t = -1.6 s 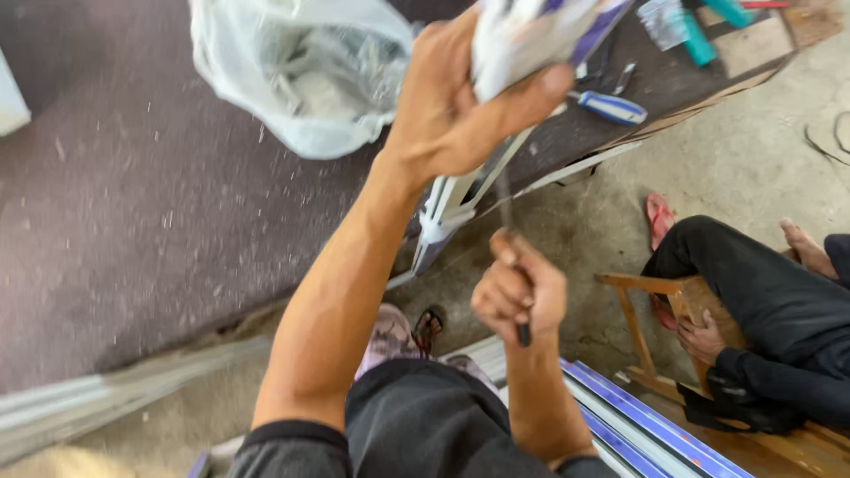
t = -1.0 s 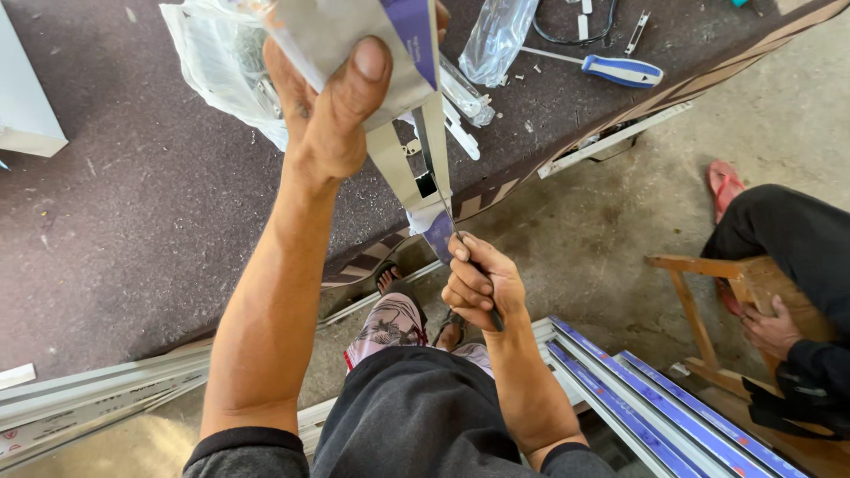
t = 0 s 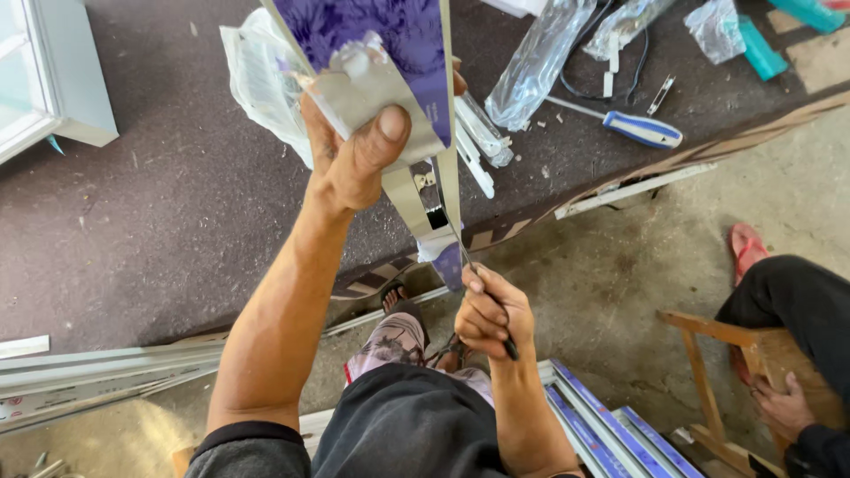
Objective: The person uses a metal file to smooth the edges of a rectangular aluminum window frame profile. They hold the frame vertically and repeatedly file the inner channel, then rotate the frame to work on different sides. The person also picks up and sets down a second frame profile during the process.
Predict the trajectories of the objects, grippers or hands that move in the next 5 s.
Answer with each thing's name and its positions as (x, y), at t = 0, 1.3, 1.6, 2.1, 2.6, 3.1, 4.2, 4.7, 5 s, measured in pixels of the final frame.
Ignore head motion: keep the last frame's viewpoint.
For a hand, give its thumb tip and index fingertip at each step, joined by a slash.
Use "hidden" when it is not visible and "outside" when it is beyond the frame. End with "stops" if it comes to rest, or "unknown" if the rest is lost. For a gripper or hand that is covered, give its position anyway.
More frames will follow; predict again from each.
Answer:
aluminum window frame with purple film: (418, 157) (404, 172) (409, 177) (415, 176) (415, 177) (418, 185) (400, 210) (429, 184) (415, 182)
flat metal file: (467, 259) (473, 254) (498, 271) (482, 282) (466, 234) (466, 204) (509, 239) (540, 255) (567, 155)
left hand: (398, 131)/(429, 78) (435, 117)/(447, 61) (440, 116)/(457, 73) (436, 122)/(448, 69) (443, 121)/(462, 75) (461, 146)/(486, 72) (488, 151)/(495, 91) (404, 200)/(418, 126) (322, 252)/(334, 242)
right hand: (480, 243)/(476, 264) (489, 241)/(488, 258) (525, 272)/(516, 294) (492, 307)/(492, 278) (482, 258)/(475, 238) (479, 236)/(475, 214) (531, 276)/(526, 274) (536, 270)/(543, 254) (558, 174)/(571, 150)

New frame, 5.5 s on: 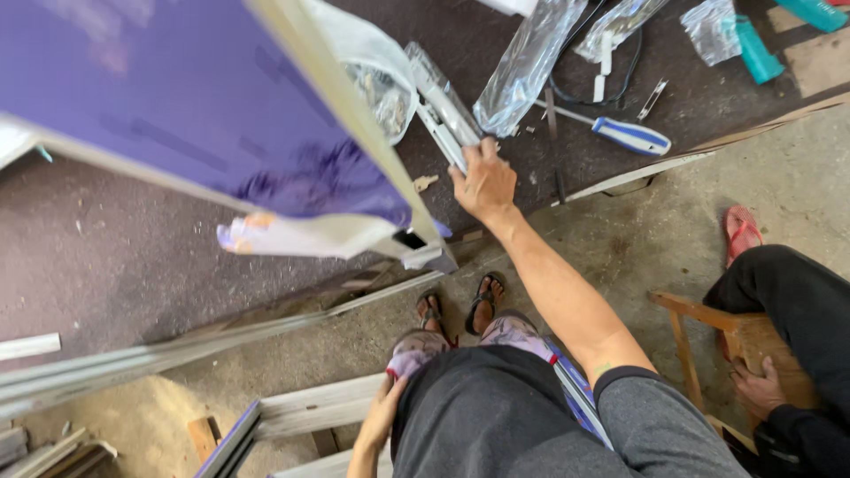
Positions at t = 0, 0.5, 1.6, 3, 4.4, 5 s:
aluminum window frame with purple film: (392, 226) (392, 226) (412, 193) (419, 213) (404, 167) (418, 185)
white slotted window latch: (442, 138) (515, 250) (479, 206) (433, 226) hidden (445, 214)
left hand: (406, 362)/(404, 356) (395, 283)/(384, 251) (476, 224)/(418, 144) (441, 221)/(403, 166) (500, 255)/(420, 197) (462, 267)/(419, 200)
right hand: (446, 165)/(462, 150) (501, 271)/(504, 247) (487, 232)/(493, 231) (424, 229)/(457, 206) (489, 218)/(447, 194) (422, 240)/(452, 211)

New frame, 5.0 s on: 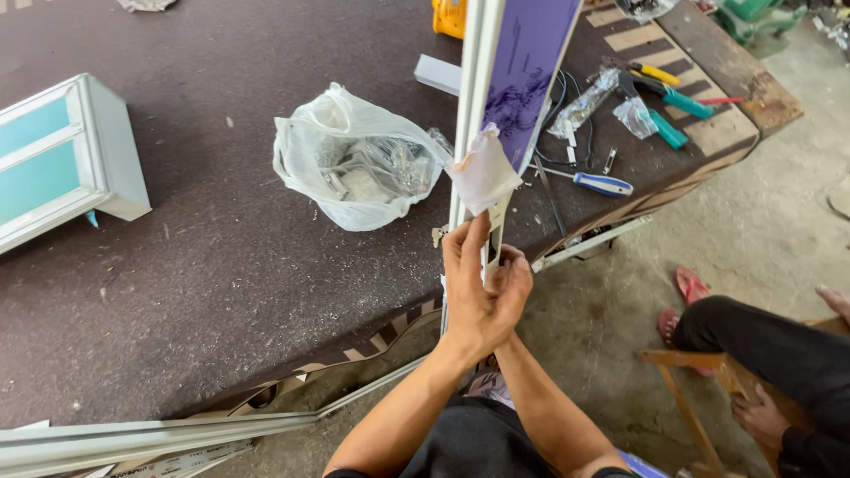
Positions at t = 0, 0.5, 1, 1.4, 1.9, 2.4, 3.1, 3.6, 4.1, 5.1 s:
aluminum window frame with purple film: (481, 199) (473, 207) (468, 205) (466, 202) (460, 220) (460, 220) (470, 198) (573, 284) outside outside
white slotted window latch: (495, 228) (482, 243) (473, 238) (472, 253) (498, 288) (505, 166) (514, 171) stops
left hand: (519, 263)/(481, 212) (495, 261)/(468, 226) (480, 244)/(459, 221) (474, 235)/(469, 210) (451, 260)/(443, 239) (461, 389)/(454, 394) outside outside (185, 301)/(175, 267) (568, 179)/(562, 142)
right hand: (474, 256)/(491, 236) (460, 266)/(486, 254) (460, 274)/(480, 256) (462, 286)/(482, 269) (496, 313)/(512, 300) (517, 182)/(514, 166) (462, 236)/(437, 207) (587, 256)/(593, 221) (843, 469)/outside outside

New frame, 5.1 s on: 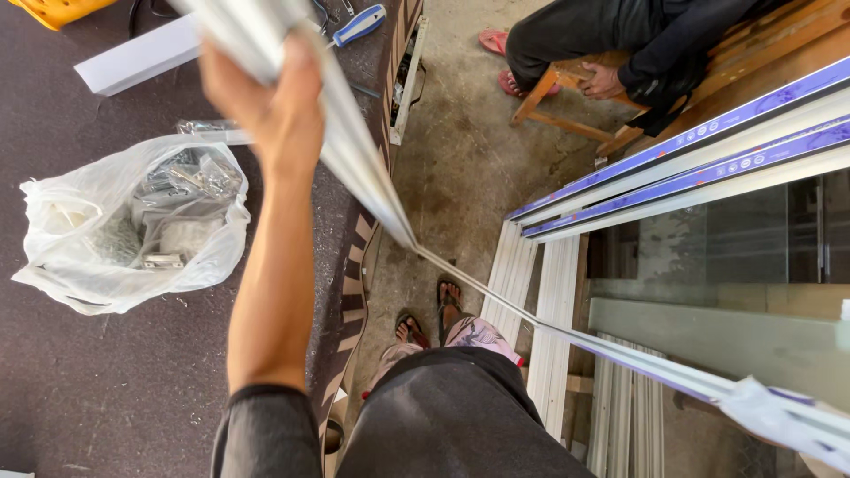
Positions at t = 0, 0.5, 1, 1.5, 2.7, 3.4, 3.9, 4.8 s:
aluminum window frame with purple film: (810, 432) (768, 427) (688, 309) (640, 275) (226, 350) (205, 432) (202, 434) (178, 396)
right hand: (767, 400)/(810, 377) (766, 431)/(805, 409) (700, 294)/(711, 256) (641, 260)/(663, 221) (323, 342)/(308, 263) outside outside (317, 67)/(314, 29)

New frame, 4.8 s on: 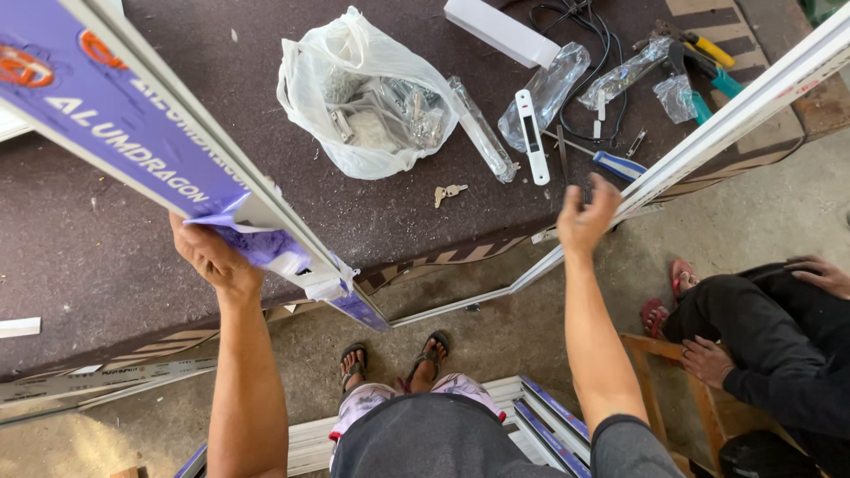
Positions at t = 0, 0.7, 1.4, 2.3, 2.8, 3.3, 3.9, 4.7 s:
aluminum window frame with purple film: (252, 226) (297, 226) (204, 231) (251, 212) (257, 210) (263, 209) (249, 210) (257, 209)
flat metal file: (563, 159) (495, 268) (310, 301) (297, 286) (297, 253) (293, 257) (290, 255) (286, 253)
left hand: (158, 221)/(196, 181) (296, 239)/(298, 227) (209, 133)/(113, 88) (236, 121)/(275, 117) (242, 116)/(266, 131) (250, 120)/(267, 128) (246, 126)/(266, 117) (241, 128)/(263, 110)
right hand: (575, 167)/(606, 149) (504, 254)/(507, 240) (341, 335)/(348, 294) (316, 307)/(317, 271) (312, 293)/(311, 261) (310, 299)/(310, 269) (310, 294)/(305, 266) (303, 299)/(299, 269)

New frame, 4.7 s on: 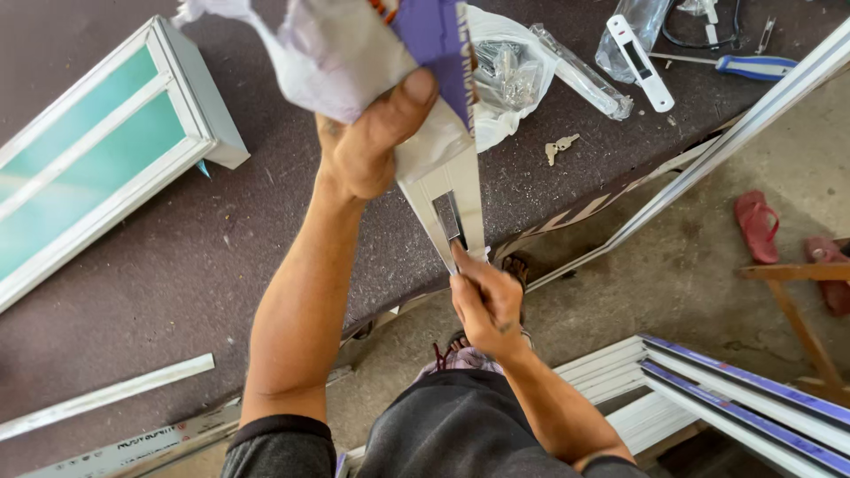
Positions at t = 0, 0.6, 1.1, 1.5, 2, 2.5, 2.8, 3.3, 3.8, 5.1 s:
flat metal file: (452, 230) (447, 228) (450, 225) (450, 226) (453, 210) (460, 237) (460, 235) (451, 222) (451, 228) (461, 222)
left hand: (424, 90)/(430, 72) (410, 89)/(418, 65) (435, 96)/(425, 58) (421, 88)/(422, 55) (444, 71)/(431, 17) (457, 76)/(448, 33) (457, 77)/(437, 9) (424, 85)/(427, 51) (436, 84)/(434, 38) (467, 79)/(459, 50)
right hand: (458, 281)/(455, 248) (450, 276)/(447, 241) (456, 276)/(456, 245) (457, 278)/(458, 250) (461, 262)/(458, 231) (462, 264)/(459, 235) (458, 264)/(455, 230) (465, 265)/(452, 229) (456, 265)/(452, 234) (469, 257)/(465, 222)

